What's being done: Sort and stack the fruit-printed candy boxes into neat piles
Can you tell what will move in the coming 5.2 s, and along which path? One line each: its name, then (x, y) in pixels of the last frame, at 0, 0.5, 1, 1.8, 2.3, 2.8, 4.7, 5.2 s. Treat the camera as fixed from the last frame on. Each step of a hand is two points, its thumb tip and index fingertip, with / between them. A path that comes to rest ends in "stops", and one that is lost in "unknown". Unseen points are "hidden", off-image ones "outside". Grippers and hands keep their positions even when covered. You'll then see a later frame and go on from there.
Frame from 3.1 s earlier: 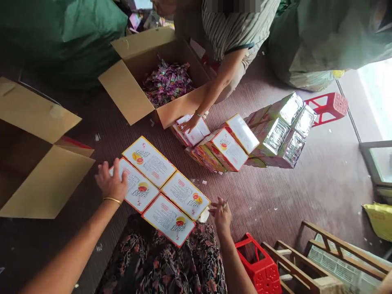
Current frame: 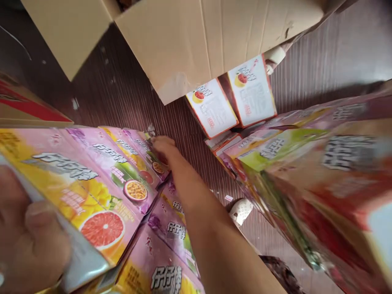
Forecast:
small pale utility knife: (150, 140) hidden hidden hidden hidden (218, 266) hidden (240, 216)
right hand: (155, 139)/(157, 144) (166, 144)/(169, 148) (191, 171)/(192, 175) (161, 262)/(167, 245) outside (231, 266)/(228, 261) unknown

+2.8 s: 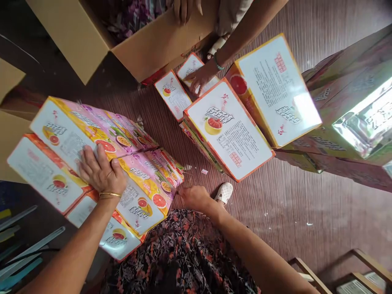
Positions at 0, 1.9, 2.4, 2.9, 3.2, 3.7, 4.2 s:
small pale utility knife: (178, 193) hidden (201, 173) (131, 225) outside (36, 214) hidden

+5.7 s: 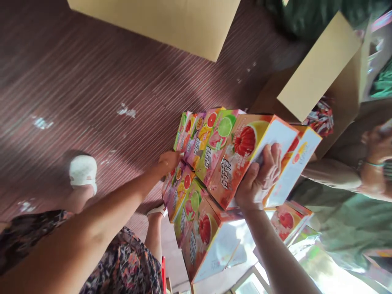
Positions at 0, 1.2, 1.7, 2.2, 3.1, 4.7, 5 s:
small pale utility knife: (181, 154) hidden (176, 207) (183, 248) hidden hidden (127, 191)
right hand: (254, 165)/(268, 143) (254, 161)/(267, 142) (236, 244)/(241, 227) (228, 232)/(234, 215) (226, 235)/(234, 220) (219, 230)/(229, 218) (216, 223)/(224, 209)

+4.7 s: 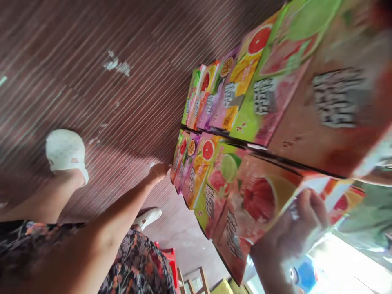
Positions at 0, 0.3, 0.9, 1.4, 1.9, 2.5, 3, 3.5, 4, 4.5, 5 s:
small pale utility knife: hidden (124, 170) (222, 91) hidden outside outside outside outside outside outside outside
double stack of fruit-printed candy boxes: (288, 90) (288, 90) (288, 90) (288, 90) (301, 64) (298, 60) (308, 38) (353, 49) (344, 56) (359, 56) (366, 62)
double stack of fruit-printed candy boxes: (245, 204) (245, 204) (245, 204) (245, 204) (252, 179) (267, 176) (272, 174) (270, 171) (265, 172) (287, 162) (290, 163)
left hand: (171, 166)/(168, 168) (126, 170)/(125, 173) unknown
right hand: (283, 213)/(309, 189) (276, 201)/(293, 176) (328, 204)/(321, 148) (391, 226)/(349, 146) (361, 215)/(378, 171) (353, 211)/(364, 174) (357, 206)/(362, 173) (348, 196)/(356, 170) (347, 180)/(352, 170) (374, 158)/(367, 171) (372, 170)/(370, 173)

